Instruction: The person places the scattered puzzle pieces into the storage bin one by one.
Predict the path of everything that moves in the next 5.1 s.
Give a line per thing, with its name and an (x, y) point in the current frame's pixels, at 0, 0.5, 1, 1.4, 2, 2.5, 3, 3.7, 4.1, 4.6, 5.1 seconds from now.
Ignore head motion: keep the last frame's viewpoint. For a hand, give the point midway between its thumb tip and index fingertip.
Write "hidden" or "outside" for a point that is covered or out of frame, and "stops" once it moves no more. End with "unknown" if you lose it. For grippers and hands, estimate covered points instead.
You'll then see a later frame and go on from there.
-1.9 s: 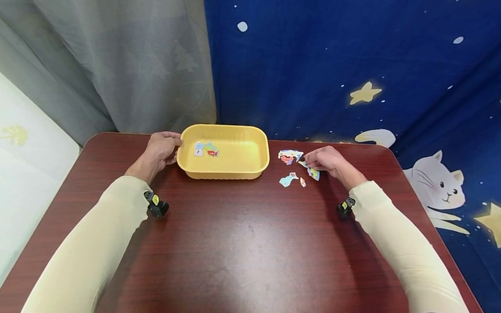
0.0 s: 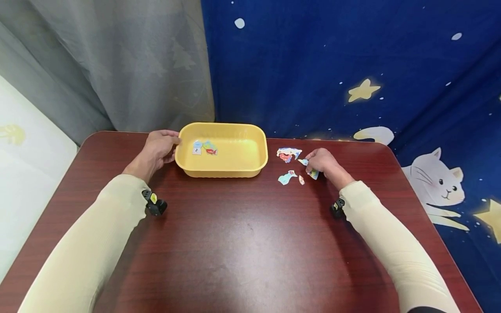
blue and yellow puzzle piece: (312, 171) (312, 169) (311, 160) (310, 154) (304, 146) (296, 140) (287, 133) (273, 134) (264, 134) (252, 135) (240, 136)
right hand: (304, 167) (304, 165) (305, 156) (305, 150) (303, 144) (295, 138) (288, 133) (272, 133) (264, 134) (252, 134) (240, 135)

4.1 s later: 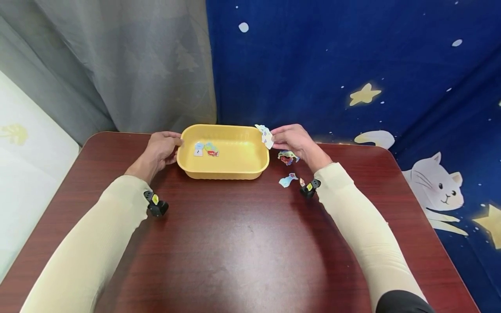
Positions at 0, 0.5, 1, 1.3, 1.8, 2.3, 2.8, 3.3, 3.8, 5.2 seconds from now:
blue and yellow puzzle piece: (265, 136) (254, 137) (242, 138) (237, 138) (230, 142) (226, 147) (227, 151) stops
right hand: (265, 136) (253, 136) (241, 137) (237, 137) (231, 142) (227, 146) stops

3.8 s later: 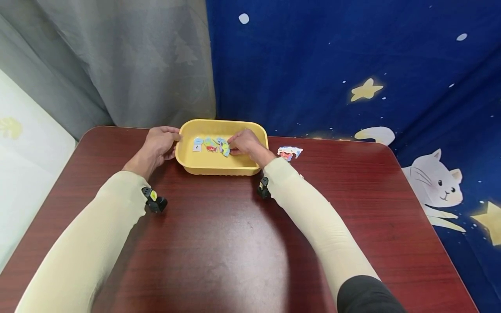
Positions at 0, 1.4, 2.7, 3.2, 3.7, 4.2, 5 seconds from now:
right hand: (224, 145) (224, 143) (224, 142) (230, 129) (246, 123) (265, 125) (285, 142)

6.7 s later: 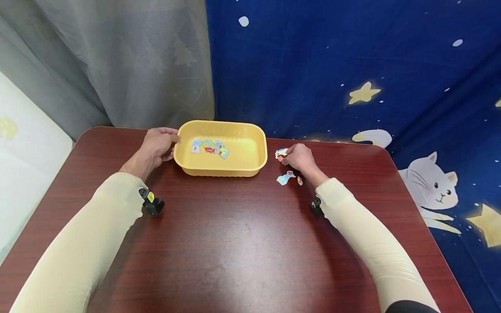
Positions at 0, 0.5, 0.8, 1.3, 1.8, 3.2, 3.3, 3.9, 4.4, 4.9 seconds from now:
red and pink puzzle piece: (282, 158) (282, 159) (284, 154) (285, 143) (282, 134) (251, 131) (247, 132) (235, 136) (231, 140) (230, 143)
right hand: (280, 159) (280, 159) (282, 154) (285, 139) (283, 132) (250, 126) (247, 127) (235, 131) (231, 135) (231, 138)

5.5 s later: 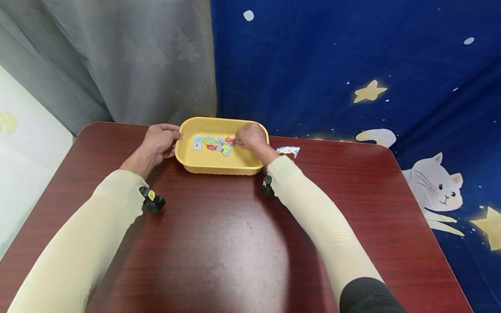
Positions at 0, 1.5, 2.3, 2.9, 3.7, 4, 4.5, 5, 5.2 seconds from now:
light blue puzzle piece: (286, 177) (286, 177) (286, 177) (286, 177) (284, 179) (284, 179) (284, 175) (285, 164) (287, 156)
right hand: (234, 137) (272, 123) (285, 150) (286, 165) (281, 171) (281, 172) (283, 168) (288, 158) (290, 150)

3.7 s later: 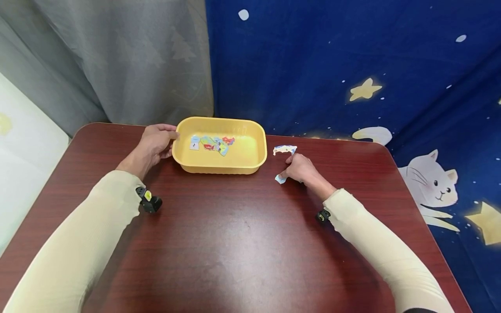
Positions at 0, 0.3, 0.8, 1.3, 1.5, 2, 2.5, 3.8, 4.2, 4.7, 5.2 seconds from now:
light blue puzzle piece: (281, 177) (281, 177) (281, 174) (282, 163) (284, 155) (283, 142) (270, 136) (238, 144) (237, 146) stops
right hand: (279, 170) (278, 170) (281, 166) (285, 157) (287, 148) (284, 134) (271, 127) (236, 135) stops

